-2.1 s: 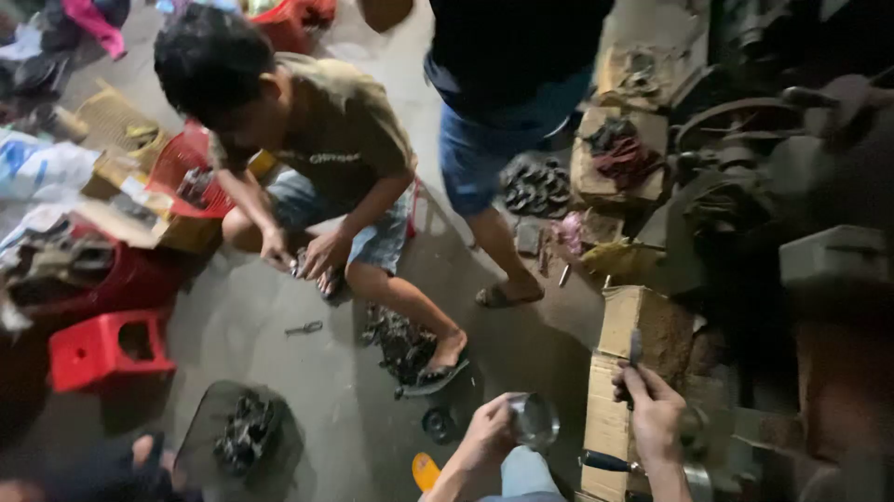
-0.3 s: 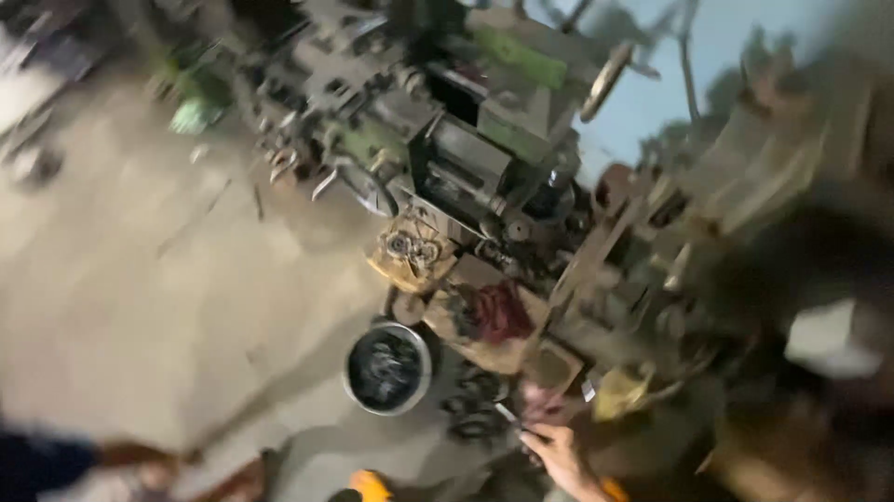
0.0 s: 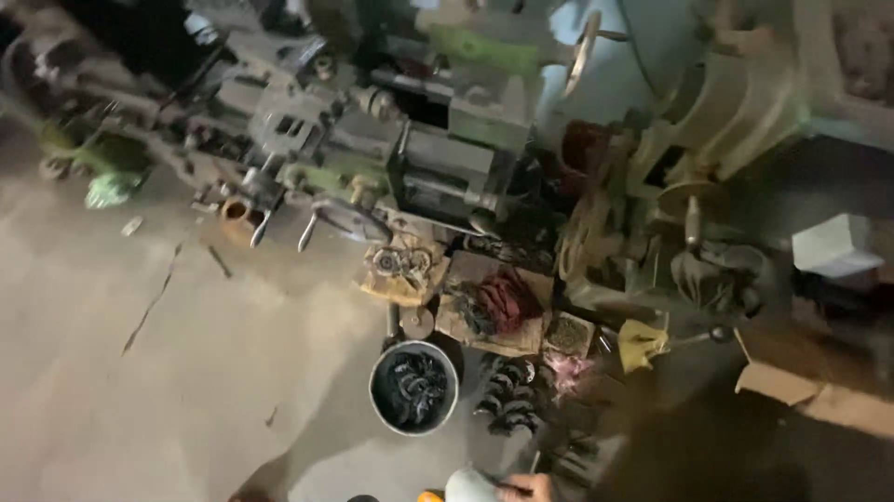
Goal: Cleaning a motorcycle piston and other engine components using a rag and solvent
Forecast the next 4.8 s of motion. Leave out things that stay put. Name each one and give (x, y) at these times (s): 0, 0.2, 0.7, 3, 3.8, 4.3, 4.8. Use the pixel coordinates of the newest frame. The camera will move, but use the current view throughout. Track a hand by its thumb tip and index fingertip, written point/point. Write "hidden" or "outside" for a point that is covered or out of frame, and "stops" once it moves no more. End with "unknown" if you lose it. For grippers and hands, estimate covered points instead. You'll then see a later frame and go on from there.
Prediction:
thin flat metal blade: (535, 467) (532, 468) (452, 372) hidden hidden hidden hidden
clear plastic solvent bottle with green cap: hidden hidden hidden (677, 154) (677, 154) (687, 208) (656, 208)
right hand: (504, 492)/(498, 487) (479, 477)/(476, 475) (458, 387)/(457, 380) (635, 251)/(632, 246) (658, 275)/(680, 260) (645, 256)/(670, 254) (680, 244)/(697, 236)

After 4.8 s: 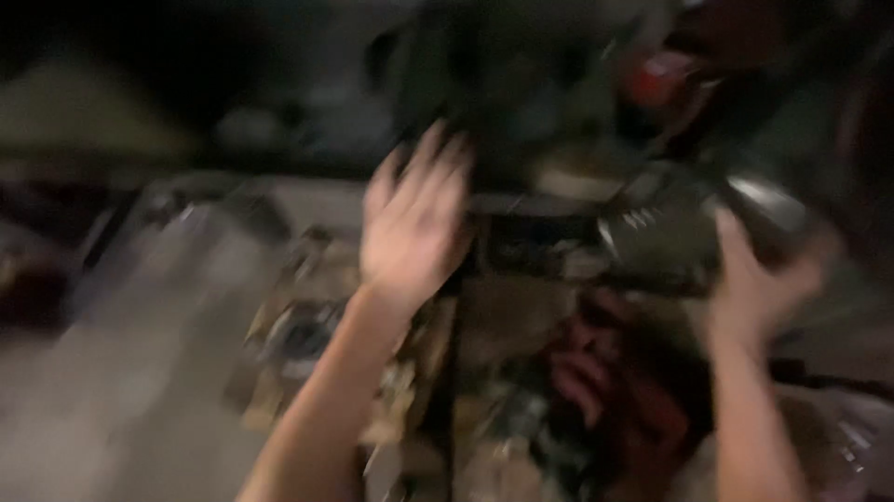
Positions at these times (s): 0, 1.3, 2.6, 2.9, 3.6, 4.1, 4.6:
thin flat metal blade: hidden (326, 299) (290, 294) (274, 299) (277, 310) (288, 308) (287, 308)
clear plastic solvent bottle with green cap: (694, 223) (283, 296) (311, 309) (313, 315) (324, 323) (330, 324) (336, 323)
left hand: (461, 209)/(463, 149) (322, 330)/(285, 289) (294, 278)/(295, 274) (270, 294)/(275, 294) (260, 323)/(261, 322) (267, 328)/(268, 310) (273, 325)/(266, 305)
right hand: (710, 226)/(745, 208) (354, 301)/(359, 301) (358, 307)/(356, 300) (358, 317)/(354, 309) (359, 319)/(356, 318) stops

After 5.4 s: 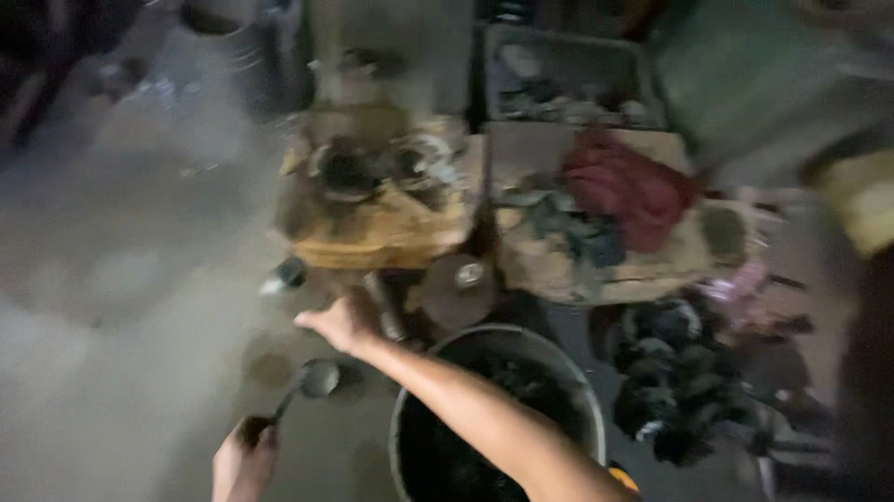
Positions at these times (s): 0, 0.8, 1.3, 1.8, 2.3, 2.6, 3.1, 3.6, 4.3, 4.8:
thin flat metal blade: (285, 400) (343, 286) (401, 173) (410, 231) (419, 286) (363, 224) (423, 270) hidden hidden (354, 264)
clear plastic solvent bottle with green cap: (310, 287) (302, 316) stops
dark red rag: (629, 188) (593, 178) (602, 141) (402, 210) (399, 211) (430, 235) (383, 234) (369, 246) (385, 259) (406, 234)
right hand: (299, 312)/(325, 324) (626, 200)/(624, 205) (669, 122)/(649, 109) (394, 173)/(453, 142) (442, 154)/(468, 171) (396, 205)/(394, 205) (380, 172)/(427, 156) (354, 212)/(368, 212) (362, 238)/(372, 229) (390, 194)/(416, 166)

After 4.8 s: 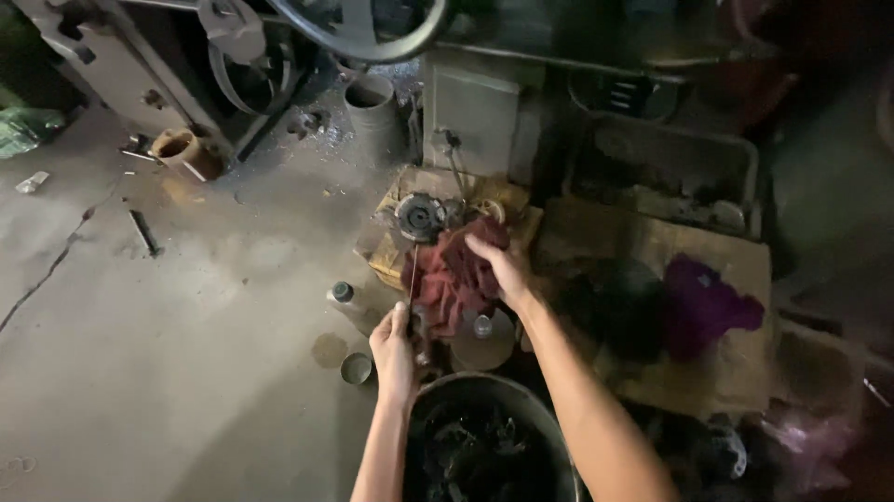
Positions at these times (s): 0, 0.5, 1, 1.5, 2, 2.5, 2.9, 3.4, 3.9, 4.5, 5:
small round metal cup: (358, 368) (358, 368) (358, 368) (358, 368) (358, 368) (386, 374) (389, 369) (389, 369) (389, 369) (389, 369) (363, 381)
thin flat metal blade: (412, 286) (448, 327) (464, 314) (279, 315) (323, 412) (384, 365) (363, 369) (341, 362) (359, 399) (389, 381) (411, 384)
clear plastic solvent bottle with green cap: (360, 307) (360, 307) (360, 307) (360, 307) (360, 307) (448, 356) (450, 358) (435, 369) (379, 290) (358, 305) (358, 305)
dark red rag: (454, 273) (437, 282) (532, 224) (589, 306) stops
left hand: (400, 309)/(416, 322) (439, 358)/(444, 348) (431, 351)/(445, 335) (279, 348)/(292, 345) (348, 422)/(344, 421) (397, 402)/(380, 377) (385, 397)/(366, 381) (347, 378)/(354, 383) (351, 396)/(349, 396) (382, 394)/(371, 404) (377, 402)/(342, 369)
right hand: (454, 239)/(490, 221) (477, 248)/(521, 217) (607, 171)/(642, 178) (575, 282)/(624, 282) (384, 322)/(423, 288) (468, 366)/(461, 352) (450, 361)/(449, 351) (463, 392)/(462, 361) (399, 310)/(409, 289) (394, 391)/(393, 381) (401, 410)/(402, 379)

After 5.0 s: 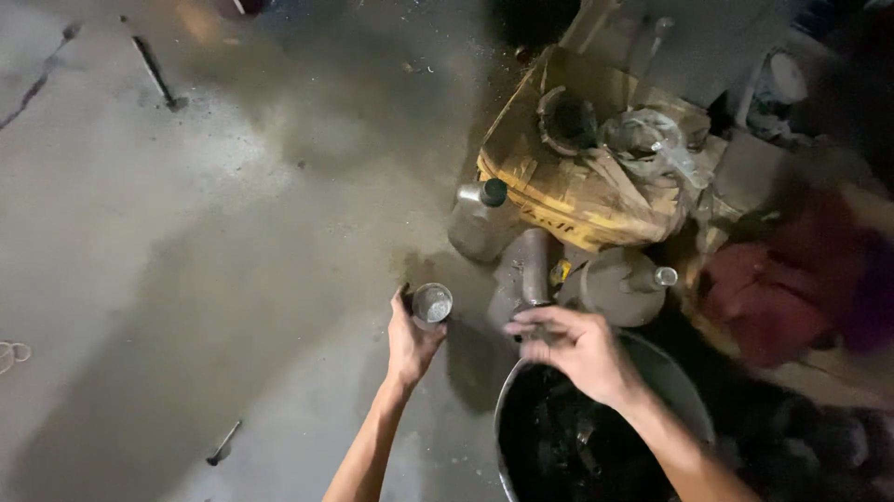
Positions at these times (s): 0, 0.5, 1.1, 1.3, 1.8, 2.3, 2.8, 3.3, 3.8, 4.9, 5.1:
small round metal cup: (432, 303) (412, 317) (382, 317) (393, 313) (402, 316) (408, 319) (420, 317) (421, 320) (424, 316) (412, 315) (413, 316)
thin flat metal blade: (531, 326) (442, 301) (413, 303) (417, 303) (426, 304) (432, 309) (430, 305) (429, 302) (427, 304) (419, 308) (419, 307)
left hand: (445, 328)/(404, 284) (439, 354)/(409, 307) (330, 288)/(384, 291) (355, 283)/(396, 284) (368, 283)/(395, 298) (383, 291)/(410, 295) (398, 283)/(405, 307) (406, 287)/(419, 309) (387, 289)/(425, 292) (383, 290)/(408, 290) (384, 293)/(409, 294)
right hand: (519, 354)/(517, 318) (445, 302)/(434, 294) (435, 312)/(425, 306) (454, 310)/(442, 308) (453, 300)/(458, 314) (448, 313)/(451, 316) (449, 314)/(468, 320) (446, 306)/(460, 316) (450, 304)/(460, 310) (424, 311)/(446, 329) (436, 309)/(453, 327)

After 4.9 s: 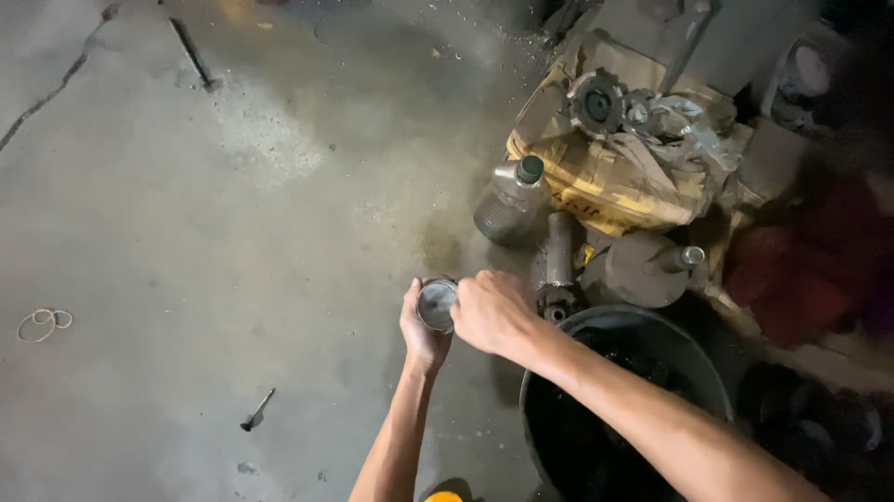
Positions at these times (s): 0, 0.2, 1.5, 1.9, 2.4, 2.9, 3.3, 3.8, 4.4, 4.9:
left hand: (411, 278)/(435, 279) (411, 281)/(435, 284) (424, 279)/(448, 286) (433, 269)/(449, 293) (425, 271)/(446, 284) (426, 281)/(450, 284) (410, 278)/(425, 277) (415, 288)/(431, 289) (418, 282)/(450, 297) (422, 287)/(451, 298)
right hand: (455, 298)/(475, 317) (465, 298)/(480, 316) (471, 291)/(475, 289) (481, 281)/(486, 284) (478, 291)/(490, 307) (478, 284)/(484, 283) (478, 296)/(493, 324) (456, 307)/(475, 325) (476, 287)/(485, 315) (461, 300)/(472, 314)

